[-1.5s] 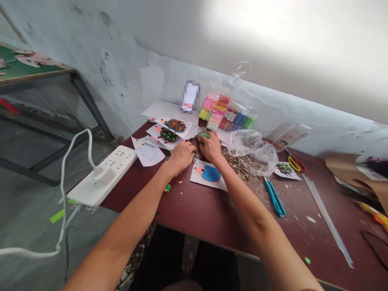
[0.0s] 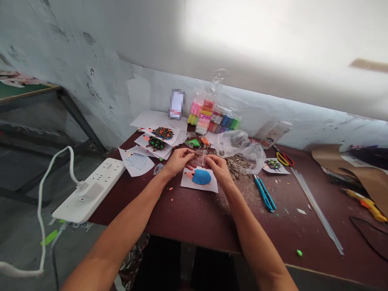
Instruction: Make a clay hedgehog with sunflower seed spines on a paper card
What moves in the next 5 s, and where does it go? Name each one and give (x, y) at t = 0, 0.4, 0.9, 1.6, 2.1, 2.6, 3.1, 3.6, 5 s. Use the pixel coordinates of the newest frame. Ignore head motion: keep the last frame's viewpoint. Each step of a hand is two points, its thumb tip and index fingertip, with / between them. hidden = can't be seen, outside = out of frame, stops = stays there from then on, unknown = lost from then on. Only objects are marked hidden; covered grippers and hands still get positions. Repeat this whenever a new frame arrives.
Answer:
small plastic bag of brown clay: (196, 156) (196, 157) (197, 157) (196, 157) (196, 158) (194, 161) (187, 153) (188, 153) hidden
small piece of brown clay: hidden hidden hidden hidden hidden hidden (214, 153) (205, 158) (201, 167)
left hand: (198, 154)/(196, 155) (197, 154)/(196, 155) (197, 153)/(194, 154) (200, 155)/(198, 155) (200, 155)/(195, 156) (203, 156)/(195, 158) (186, 148)/(188, 144) (184, 158)/(194, 152) (205, 167)/(201, 167)
right hand: (203, 157)/(202, 160) (202, 160)/(203, 162) (204, 160)/(203, 156) (201, 159)/(205, 164) (199, 161)/(199, 157) (196, 163)/(194, 163) (213, 155)/(211, 154) (206, 162)/(202, 160) (199, 168)/(201, 169)

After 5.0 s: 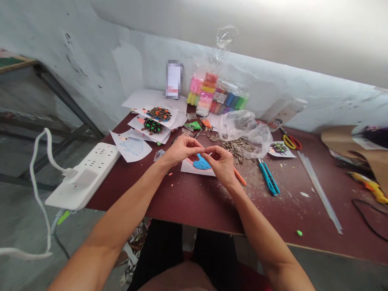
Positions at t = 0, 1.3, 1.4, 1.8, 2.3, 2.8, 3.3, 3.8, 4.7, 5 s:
small piece of brown clay: (203, 152) (203, 151) (203, 153) (204, 150) (204, 153) (204, 151) (202, 152) (200, 168) (196, 168) (196, 168)
left hand: (208, 151)/(203, 151) (199, 143)/(200, 147) (201, 140)/(197, 146) (208, 145)/(202, 151) (211, 153)/(202, 156) (211, 151)/(202, 157) (208, 153)/(203, 157) (198, 150)/(197, 154) (193, 161)/(195, 164) (193, 166)/(197, 170)
right hand: (201, 153)/(203, 154) (204, 153)/(203, 153) (202, 154)/(203, 154) (204, 150)/(206, 155) (201, 153)/(205, 154) (202, 153)/(205, 155) (202, 154)/(203, 155) (201, 167)/(199, 170) (198, 169)/(198, 172) (199, 171)/(198, 173)

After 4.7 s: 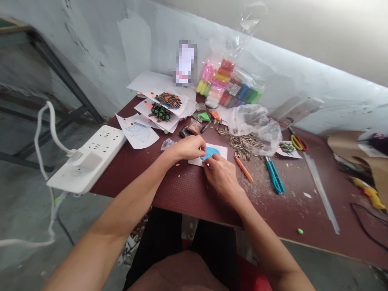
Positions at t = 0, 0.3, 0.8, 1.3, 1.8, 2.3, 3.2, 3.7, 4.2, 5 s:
left hand: (201, 154)/(202, 157) (201, 159)/(204, 163) (201, 160)/(204, 164) (195, 162)/(196, 164) (194, 164)/(196, 166) (194, 164)/(196, 166) (194, 165)/(196, 166) (194, 165)/(196, 167) (194, 165)/(196, 166) (206, 139)/(213, 133)
right hand: (206, 162)/(204, 165) (206, 164)/(204, 166) (208, 170)/(204, 166) (210, 171)/(203, 164) (208, 173)/(203, 167) (211, 169)/(202, 163) (212, 170)/(202, 163) (212, 170)/(202, 163) (211, 173)/(201, 165) (214, 169)/(203, 161)

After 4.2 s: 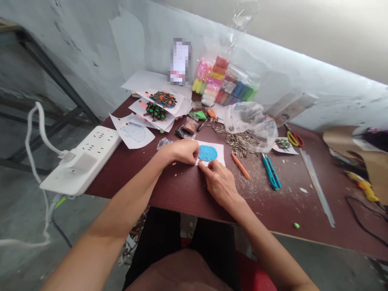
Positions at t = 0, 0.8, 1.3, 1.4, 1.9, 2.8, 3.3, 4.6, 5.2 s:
left hand: (191, 163)/(193, 165) (202, 137)/(209, 131) (213, 151)/(226, 137) (214, 152)/(227, 138) (222, 154)/(217, 152) (213, 142)/(208, 145) (211, 145)/(205, 147) (223, 153)/(212, 159) (225, 156)/(216, 155)
right hand: (208, 170)/(198, 163) (211, 167)/(200, 159) (208, 150)/(206, 151) (208, 150)/(207, 152) (215, 152)/(215, 155) (222, 158)/(220, 161) (222, 153)/(219, 155) (215, 153)/(214, 147) (221, 151)/(219, 152)

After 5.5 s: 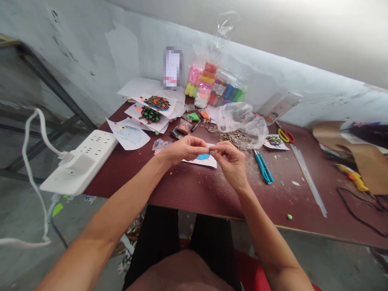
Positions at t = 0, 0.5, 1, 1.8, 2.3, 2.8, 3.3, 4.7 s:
small piece of brown clay: (209, 149) (209, 151) (204, 159) (203, 161) stops
left hand: (214, 152)/(206, 154) (213, 154)/(208, 158) (202, 146)/(203, 149) (196, 159)/(204, 160) stops
right hand: (210, 150)/(209, 150) (210, 152)/(209, 152) (205, 159)/(203, 161) (203, 162)/(203, 165) (203, 164)/(203, 167) (207, 164)/(203, 165) (204, 163)/(202, 166) (206, 167)/(202, 165)

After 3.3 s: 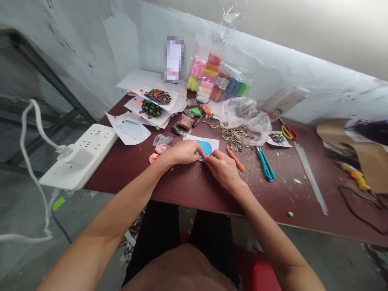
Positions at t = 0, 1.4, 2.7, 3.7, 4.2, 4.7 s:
left hand: (196, 155)/(204, 157) (198, 157)/(205, 159) (192, 150)/(195, 139) (189, 153)/(192, 145) stops
right hand: (206, 160)/(203, 162) (208, 163)/(203, 161) (209, 164)/(203, 159) (212, 163)/(204, 157) stops

